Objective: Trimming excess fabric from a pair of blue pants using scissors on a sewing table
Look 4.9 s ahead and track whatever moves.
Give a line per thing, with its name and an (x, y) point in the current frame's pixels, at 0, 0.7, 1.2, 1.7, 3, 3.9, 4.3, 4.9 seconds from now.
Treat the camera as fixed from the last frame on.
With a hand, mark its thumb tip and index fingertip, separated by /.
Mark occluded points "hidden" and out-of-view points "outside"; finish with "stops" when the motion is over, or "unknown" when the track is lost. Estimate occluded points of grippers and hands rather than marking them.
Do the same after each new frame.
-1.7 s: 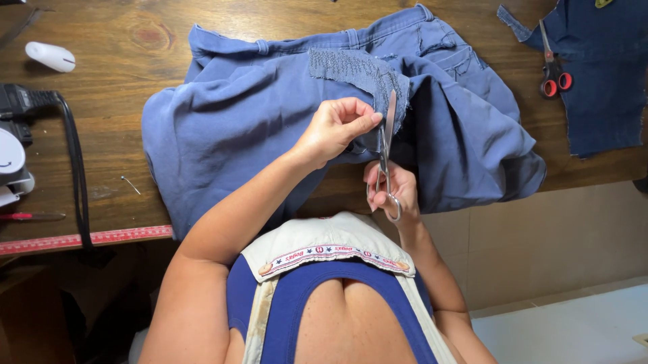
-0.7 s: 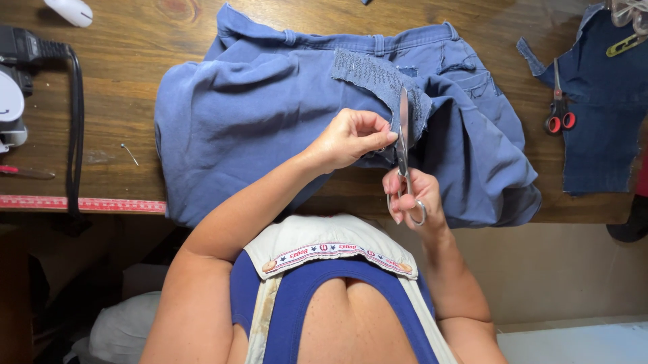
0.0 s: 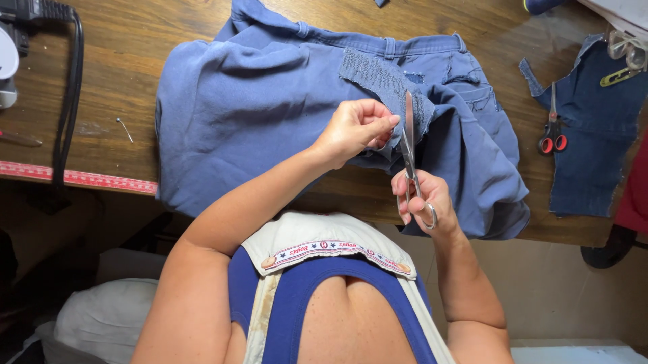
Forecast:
blue pants: (339, 119) (334, 120) (331, 121) (330, 121) (329, 123) stops
large silver scissors: (410, 165) (414, 154) (414, 152) (411, 157) (425, 146) (427, 128) (425, 126) (438, 133)
left hand: (397, 119)/(394, 123) (401, 131)/(400, 134) (398, 131)/(397, 133) (398, 135)/(395, 137) (390, 96)/(387, 101) (406, 129)/(383, 90) (407, 134)/(384, 88) (403, 139)/(378, 85)
right hand: (420, 206)/(401, 194) (430, 187)/(402, 179) (440, 186)/(406, 180) (433, 188)/(399, 182) (458, 169)/(432, 178) (452, 150)/(437, 157) (465, 137)/(433, 154) (478, 154)/(444, 161)

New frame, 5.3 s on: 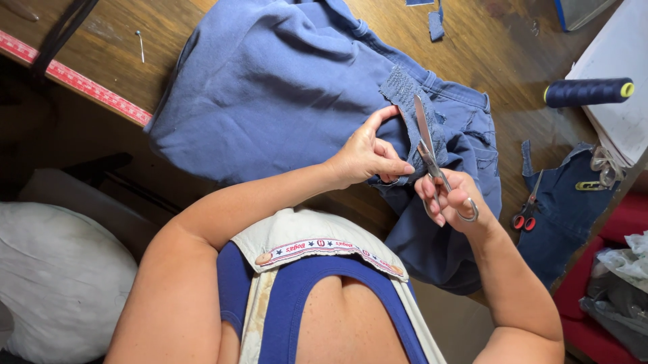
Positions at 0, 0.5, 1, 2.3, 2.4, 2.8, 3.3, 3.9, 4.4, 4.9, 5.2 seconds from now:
large silver scissors: (432, 166) (436, 159) (434, 159) (448, 186) (453, 196) (450, 174) (442, 153) (436, 143) (429, 144) (425, 147) (420, 143)
left hand: (411, 173)/(399, 113) (411, 177)/(397, 106) (409, 178)/(391, 105) (413, 124)/(405, 119) (411, 107)/(403, 115) (410, 103)/(403, 102) (414, 120)/(393, 106) (410, 126)/(388, 109) (408, 127)/(385, 107) (407, 135)/(386, 112) (411, 140)/(393, 113)
right hand: (465, 196)/(428, 195) (457, 191)/(436, 190) (443, 201)/(439, 191) (460, 235)/(439, 215) (470, 243)/(448, 222) (469, 216)/(443, 198) (460, 190)/(440, 177) (458, 177)/(434, 170) (436, 190)/(433, 173) (430, 195)/(433, 177) (425, 191)/(427, 173)

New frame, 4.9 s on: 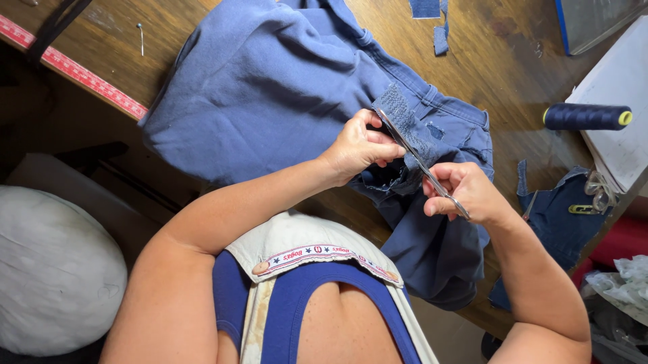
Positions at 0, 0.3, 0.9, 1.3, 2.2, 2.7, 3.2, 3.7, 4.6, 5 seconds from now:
blue pants: (332, 131) (332, 131) (331, 133) (334, 128) (355, 139) (351, 136) (348, 141) stops
large silver scissors: (419, 164) (415, 159) (414, 156) (411, 189) (473, 132) (423, 156) (416, 156) (417, 150) (420, 143) (431, 142)
left hand: (402, 150)/(383, 125) (405, 156)/(390, 127) (403, 168)/(397, 128) (332, 146)/(331, 144) (399, 119)/(396, 116) (404, 118)/(411, 113) (397, 119)/(401, 114) (402, 120)/(405, 113) (409, 118)/(411, 108) (404, 106)/(401, 101)
right hand: (421, 212)/(426, 194) (417, 208)/(420, 190) (410, 201)/(415, 188) (408, 245)/(419, 216) (419, 138)/(443, 142) (401, 185)/(435, 164) (399, 179)/(434, 169) (394, 180)/(435, 166) (406, 174)/(443, 157) (426, 177)/(454, 152)

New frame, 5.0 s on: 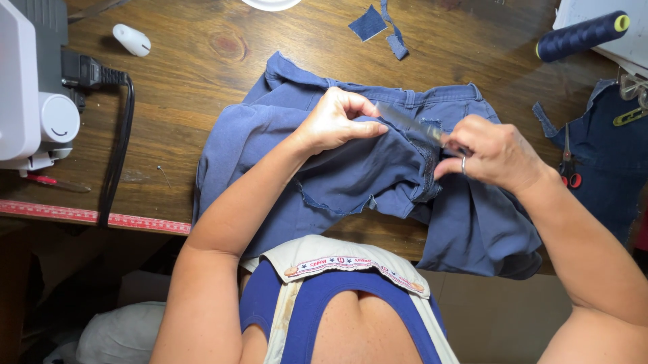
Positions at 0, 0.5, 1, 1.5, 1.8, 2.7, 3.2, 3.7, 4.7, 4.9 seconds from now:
blue pants: (359, 167) (363, 165) (363, 166) (363, 166) (363, 166) (364, 170) (362, 163) (356, 180) (370, 175) (374, 185)
large silver scissors: (430, 133) (490, 72) (497, 138) (497, 138) (497, 138) (497, 138) (497, 138) (498, 131) (423, 257) (441, 260)
bunch of blue fabric scraps: (380, 28) (380, 28) (380, 28) (413, 108) (437, 165) hidden hidden hidden hidden hidden
small blue fabric offcut: hidden hidden (361, 219) (330, 165) hidden hidden hidden hidden hidden hidden
left hand: (385, 129)/(381, 125) (358, 147)/(373, 146) (348, 214)/(348, 209) (324, 180)/(317, 166) (438, 193)/(442, 191) (439, 265)/(451, 255) (443, 215)/(428, 203) (399, 252)/(385, 239) (399, 237)/(392, 229) (399, 246)/(391, 250)
right hand: (436, 175)/(452, 142) (465, 120)/(493, 106) (502, 122)/(511, 89) (394, 45)/(381, 46) (459, 159)/(451, 151) (440, 269)/(448, 257) (576, 249)/(583, 252) (498, 149)/(505, 132) (428, 300)/(436, 264) (411, 275)/(442, 256)

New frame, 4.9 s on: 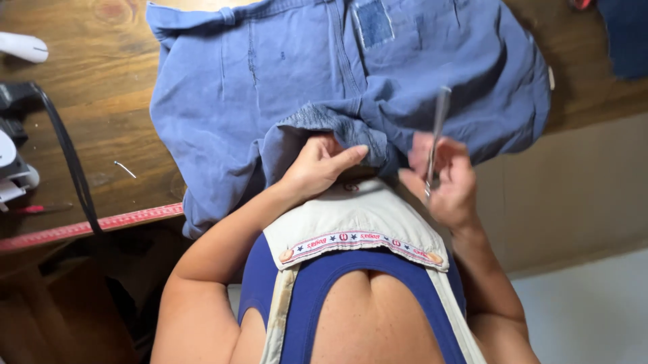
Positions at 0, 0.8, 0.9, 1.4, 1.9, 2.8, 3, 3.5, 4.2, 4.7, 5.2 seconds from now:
blue pants: (339, 96) (331, 53) (336, 46) (349, 42) (344, 40) (342, 41) (338, 40) (337, 40) (339, 41) (333, 31) (333, 59)
large silver scissors: (435, 147) (466, 26) (417, 97) (411, 101) (407, 83) (421, 95) (415, 87) (421, 92) (415, 93) (419, 104) (416, 109)
left hand: (370, 145)/(364, 154) (352, 50)/(343, 55) (369, 49)/(360, 54) (370, 52)/(362, 63) (369, 57)/(372, 58) (375, 68)/(385, 72) (384, 61)/(387, 68) (386, 66)/(385, 73) (380, 80)/(374, 92) (341, 93)/(330, 95) (389, 17)/(391, 40)
right hand: (401, 174)/(429, 139) (402, 75)/(466, 24) (386, 131)/(437, 92) (391, 120)/(431, 101) (398, 107)/(429, 91) (398, 131)/(439, 110) (395, 116)/(432, 96) (393, 129)/(437, 106) (385, 150)/(435, 103) (392, 147)/(439, 114) (393, 149)/(441, 121)

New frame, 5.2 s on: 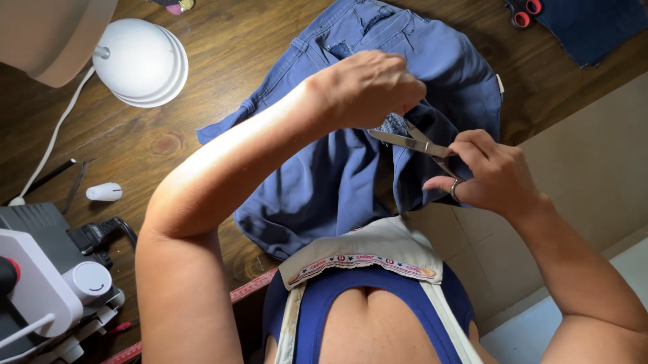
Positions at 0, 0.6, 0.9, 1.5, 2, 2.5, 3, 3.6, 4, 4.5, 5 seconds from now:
blue pants: (352, 133) (357, 128) (358, 127) (361, 125) (361, 125) (362, 127) (362, 128) (366, 130) (366, 130) (353, 133) (346, 141)
large silver scissors: (428, 148) (430, 151) (417, 134) (417, 131) (413, 126) (411, 124) (410, 123) (596, 75) (565, 57) (526, 87) (407, 164)
thin blue fabric sliver: hidden hidden hidden hidden hidden hidden hidden hidden (503, 86) (522, 100) (522, 100)
left hand: (387, 94)/(394, 108) (395, 94)/(395, 105) (370, 94)/(385, 104) (386, 93)/(392, 105) (376, 89)/(381, 103) (391, 92)/(389, 108) (402, 90)/(399, 102) (496, 89)/(498, 74) (413, 106)/(387, 114) (378, 114)/(374, 135) (375, 124)/(380, 138)
right hand: (422, 186)/(454, 152) (427, 199)/(454, 165) (408, 187)/(438, 157) (416, 185)/(447, 158) (414, 181)/(443, 151) (408, 184)/(439, 148) (410, 183)/(441, 150) (507, 99)/(538, 100) (521, 79)/(536, 78) (462, 122)/(488, 113) (382, 186)/(416, 162)

